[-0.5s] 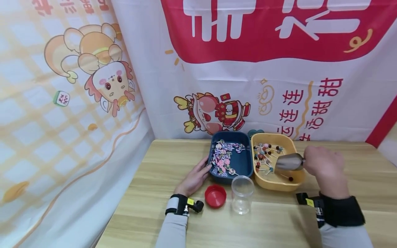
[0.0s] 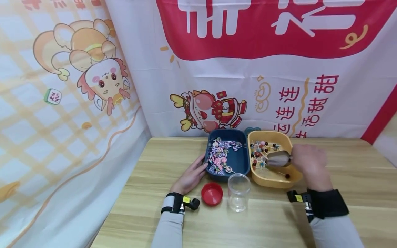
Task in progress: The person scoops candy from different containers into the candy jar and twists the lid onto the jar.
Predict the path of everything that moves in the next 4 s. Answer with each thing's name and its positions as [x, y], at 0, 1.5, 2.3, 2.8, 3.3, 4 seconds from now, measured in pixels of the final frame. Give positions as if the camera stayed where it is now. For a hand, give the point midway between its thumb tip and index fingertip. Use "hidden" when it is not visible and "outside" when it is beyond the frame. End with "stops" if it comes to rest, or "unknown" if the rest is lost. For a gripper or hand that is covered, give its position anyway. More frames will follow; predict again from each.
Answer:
metal scoop: [280, 159] [273, 164] [274, 165] [270, 158] [272, 176] [273, 178]
blue lollipop: hidden [265, 168] [268, 167] [275, 162] [275, 180] hidden
right hand: [292, 163] [283, 168] [284, 167] [281, 162] [283, 177] [285, 181]

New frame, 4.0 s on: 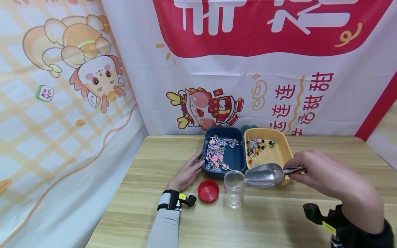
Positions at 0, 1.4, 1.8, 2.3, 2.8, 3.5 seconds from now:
metal scoop: [269, 175] [276, 160] [275, 157] [265, 156] [263, 158] [268, 167]
right hand: [280, 178] [286, 161] [282, 159] [272, 157] [270, 159] [276, 161]

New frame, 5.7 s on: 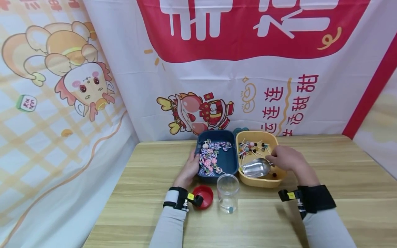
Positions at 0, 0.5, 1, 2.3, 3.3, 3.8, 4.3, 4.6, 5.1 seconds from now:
metal scoop: [258, 168] [261, 168] [261, 167] [275, 158] [261, 172] [276, 156] [262, 165] [255, 169] [258, 168]
dark brown lollipop: hidden [246, 173] [247, 173] [263, 160] [239, 185] [226, 197] stops
right hand: [266, 162] [269, 162] [268, 160] [283, 154] [273, 159] [286, 156] unknown

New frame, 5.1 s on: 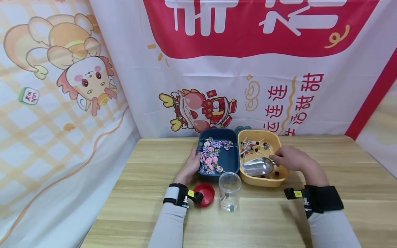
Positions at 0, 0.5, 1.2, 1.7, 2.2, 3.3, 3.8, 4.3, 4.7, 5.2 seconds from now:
metal scoop: [260, 167] [261, 166] [263, 163] [266, 158] [261, 170] [274, 159] [271, 155] [259, 159] [261, 166] [264, 164]
yellow lollipop: hidden hidden hidden [275, 162] [266, 173] [226, 205] stops
right hand: [268, 161] [269, 161] [271, 158] [275, 154] [273, 159] [285, 156] [281, 158] [268, 160] [270, 162] [273, 161]

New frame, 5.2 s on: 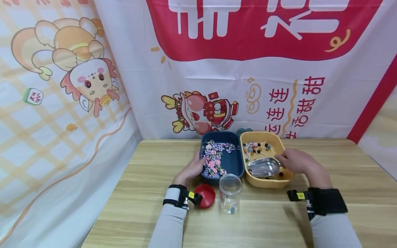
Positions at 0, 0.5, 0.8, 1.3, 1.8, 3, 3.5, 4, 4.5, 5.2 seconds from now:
metal scoop: [265, 167] [266, 166] [266, 166] [266, 170] [274, 169] [266, 168] [270, 162] [265, 163] [261, 172] [271, 163]
teal lollipop: hidden hidden hidden hidden hidden [251, 171] [254, 163] [259, 165] [254, 180] hidden
right hand: [274, 163] [276, 162] [276, 162] [274, 162] [282, 161] [276, 162] [279, 158] [278, 154] [272, 159] [282, 152]

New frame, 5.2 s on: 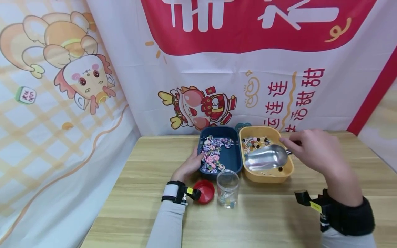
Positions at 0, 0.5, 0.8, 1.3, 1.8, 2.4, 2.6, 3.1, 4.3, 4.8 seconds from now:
metal scoop: [269, 158] [276, 153] [258, 155] [265, 164] stops
right hand: [279, 146] [286, 152] [267, 153] [274, 159] [275, 158] [272, 158] [273, 158] [274, 158] [273, 155] [272, 153]

